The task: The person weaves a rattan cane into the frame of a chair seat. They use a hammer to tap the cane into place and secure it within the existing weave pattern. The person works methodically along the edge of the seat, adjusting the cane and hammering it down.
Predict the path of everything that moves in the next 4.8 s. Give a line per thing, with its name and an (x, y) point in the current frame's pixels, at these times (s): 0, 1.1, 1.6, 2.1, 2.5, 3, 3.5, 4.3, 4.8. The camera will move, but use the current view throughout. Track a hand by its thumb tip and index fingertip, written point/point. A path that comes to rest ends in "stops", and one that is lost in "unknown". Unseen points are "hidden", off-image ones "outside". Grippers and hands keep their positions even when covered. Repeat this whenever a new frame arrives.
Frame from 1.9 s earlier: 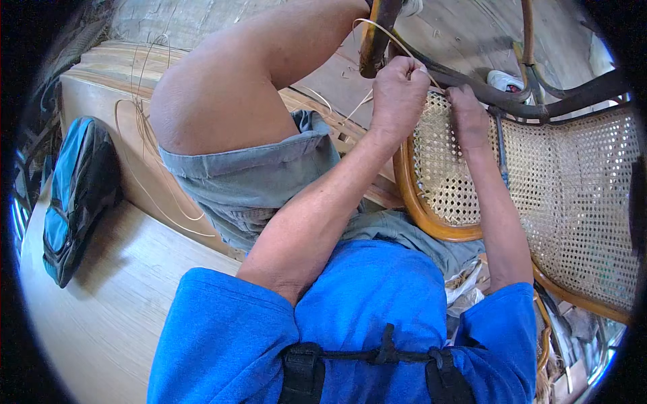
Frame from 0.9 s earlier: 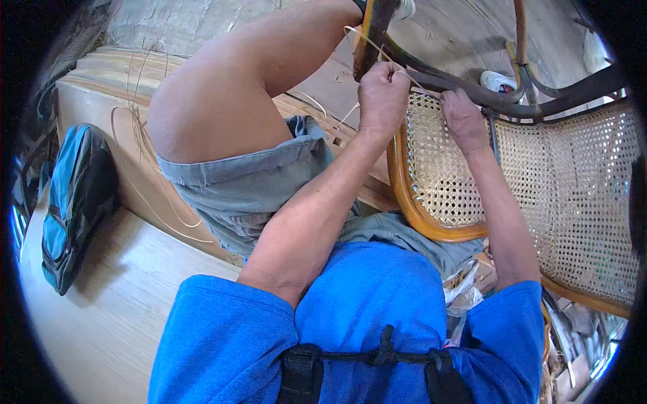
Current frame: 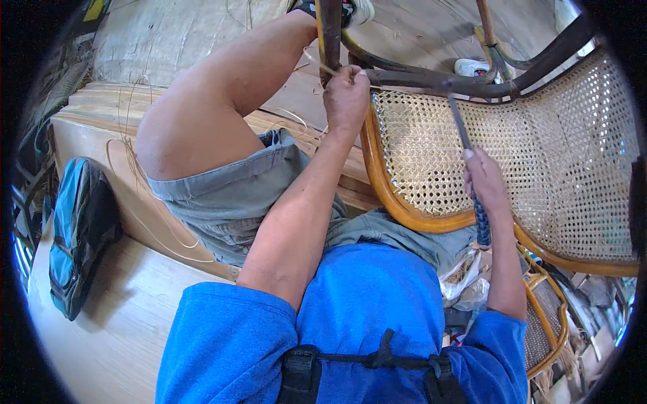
hammer with blue patterned grip: (471, 162) (452, 146) (449, 151) (477, 162) (466, 134) stops
long thin rattan cane strand: (336, 73) (343, 71) (341, 71) (359, 53) stops
left hand: (361, 75)/(360, 75) (366, 75)/(362, 78) (364, 77)/(363, 79) (394, 102)/(400, 125) (376, 83)/(448, 125) (376, 78)/(452, 124) (432, 129)/(438, 142) (390, 97)/(383, 103) (379, 71)/(368, 70)
right hand: (466, 154)/(463, 166) (447, 138)/(450, 151) (439, 139)/(443, 155) (467, 153)/(477, 153) (466, 147)/(466, 136) (452, 143)/(455, 125) (450, 133)/(450, 128) (436, 105)/(433, 104) (412, 91)/(414, 85)

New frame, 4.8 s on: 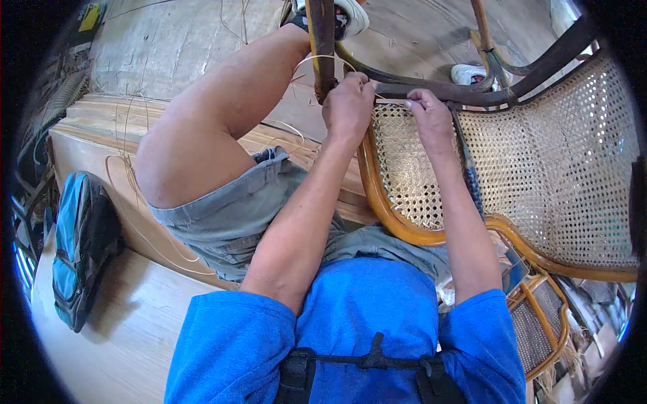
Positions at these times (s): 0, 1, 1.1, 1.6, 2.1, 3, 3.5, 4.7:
hammer with blue patterned grip: (469, 164) (469, 164) (469, 164) (469, 164) (469, 164) (468, 169) (447, 166) (439, 164)
long thin rattan cane strand: (353, 69) (360, 72) (361, 73) (366, 72) (357, 69) (350, 74) (358, 77) (360, 84)
left hand: (374, 84)/(363, 82) (395, 94)/(381, 96) (395, 96)/(382, 97) (398, 98)/(385, 98) (396, 95)/(383, 96) (376, 92)/(362, 96) (378, 99)/(366, 103) (377, 96)/(364, 102)
right hand: (408, 102)/(410, 95) (404, 105)/(404, 97) (405, 107)/(402, 99) (406, 110)/(401, 104) (410, 110)/(403, 104) (465, 163)/(471, 158) (440, 150)/(447, 158) (431, 153)/(440, 162)

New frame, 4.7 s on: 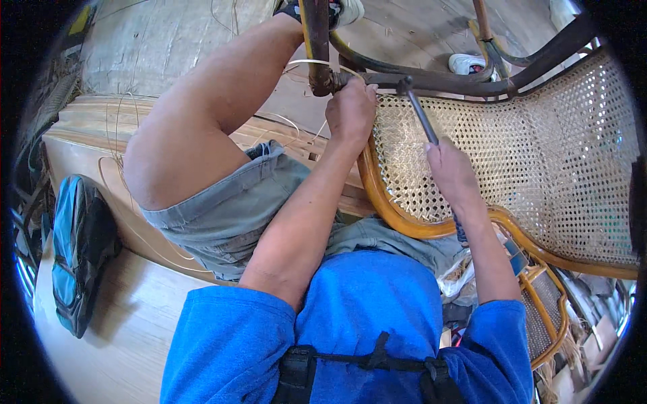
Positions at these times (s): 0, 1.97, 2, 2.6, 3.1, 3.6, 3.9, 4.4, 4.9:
hammer with blue patterned grip: (439, 157) (468, 156) stops
long thin rattan cane strand: (355, 74) (347, 51) (347, 51) (345, 64) (347, 62) (348, 55) (348, 55) (351, 63) (352, 65)
left hand: (373, 86)/(360, 92) (414, 116)/(415, 129) (410, 114)/(411, 126) (367, 86)/(355, 88) (380, 73)/(370, 73) (381, 72)/(368, 74) (380, 74)/(368, 77) (390, 87)/(377, 89) (389, 88)/(375, 88)
right hand: (430, 144)/(439, 153) (440, 118)/(435, 111) (439, 118)/(434, 111) (403, 94)/(403, 88) (403, 95)/(398, 88) (405, 95)/(402, 90) (402, 94)/(400, 90) (398, 91)/(397, 85) (399, 98)/(392, 90)

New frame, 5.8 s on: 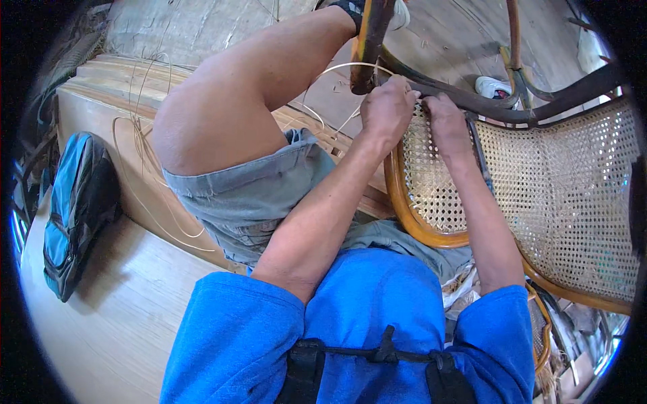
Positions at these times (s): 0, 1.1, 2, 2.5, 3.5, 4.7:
hammer with blue patterned grip: (485, 174) (468, 171) (460, 168) (476, 170) (491, 186) (491, 186)
long thin rattan cane strand: (386, 70) (387, 75) (390, 74) (386, 76) (372, 73) (392, 81)
left hand: (415, 92)/(403, 92) (407, 96)/(394, 96) (406, 97)/(394, 95) (406, 97)/(394, 98) (399, 90)/(386, 91) (408, 105)/(396, 107)
right hand: (428, 108)/(424, 106) (461, 161)/(465, 164) (451, 159)/(457, 166) (470, 166)/(473, 169) (430, 283)/(431, 283) (461, 139)/(461, 140)

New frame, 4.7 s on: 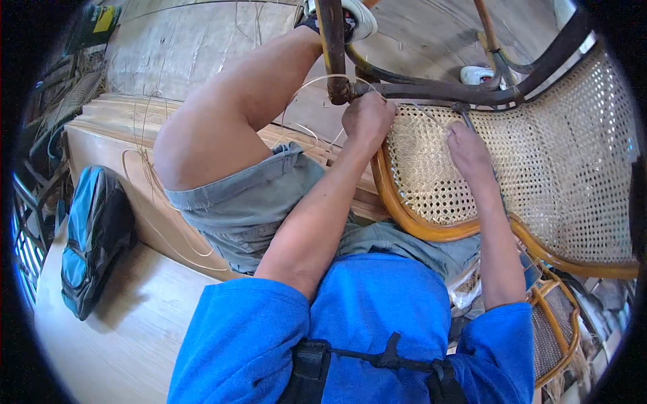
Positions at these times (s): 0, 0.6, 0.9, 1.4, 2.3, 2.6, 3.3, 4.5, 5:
long thin rattan cane strand: (370, 86) (363, 93) (363, 93) (363, 93) (361, 94) (347, 83) stops
left hand: (391, 106)/(380, 111) (429, 135)/(423, 114) (430, 132)/(424, 115) (435, 127)/(431, 114) (378, 66)/(362, 64) (393, 119)/(391, 128) (426, 155)/(468, 211) (454, 224)/(451, 227) (455, 217)/(453, 219)
right hand: (448, 130)/(450, 132) (445, 125)/(453, 132) (445, 116)/(457, 124) (449, 119)/(459, 125) (416, 296)/(413, 298) (412, 301)/(413, 300) (449, 229)/(455, 222) (454, 235)/(467, 230) (436, 282)/(441, 279)

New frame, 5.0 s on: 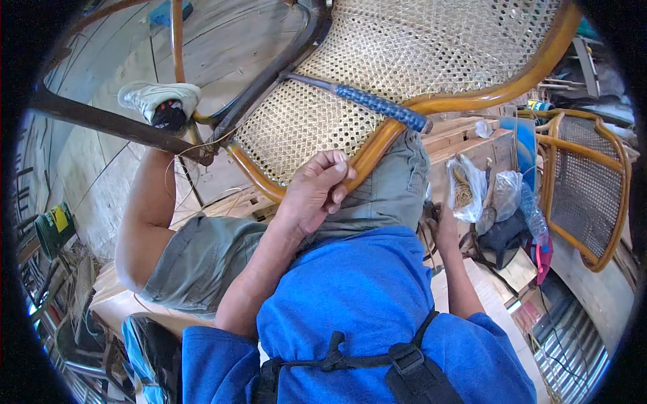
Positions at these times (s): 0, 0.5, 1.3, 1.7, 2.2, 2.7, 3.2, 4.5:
small metal snips: (432, 213) (458, 206) (395, 191) (401, 188) (427, 200) hidden hidden hidden
left hand: (342, 159)/(345, 162) (358, 166)/(361, 173) (387, 188)/(384, 190) (386, 190)/(384, 191) (374, 177)/(371, 166) (295, 149)/(288, 139) (223, 130)/(231, 131) (228, 120)/(237, 117)
right hand: (434, 217)/(437, 210) (446, 223)/(444, 212) (385, 206)/(395, 199) (393, 201)/(399, 202) (427, 188)/(427, 177) (305, 137)/(301, 135) (260, 108)/(258, 101) (255, 112)/(254, 109)

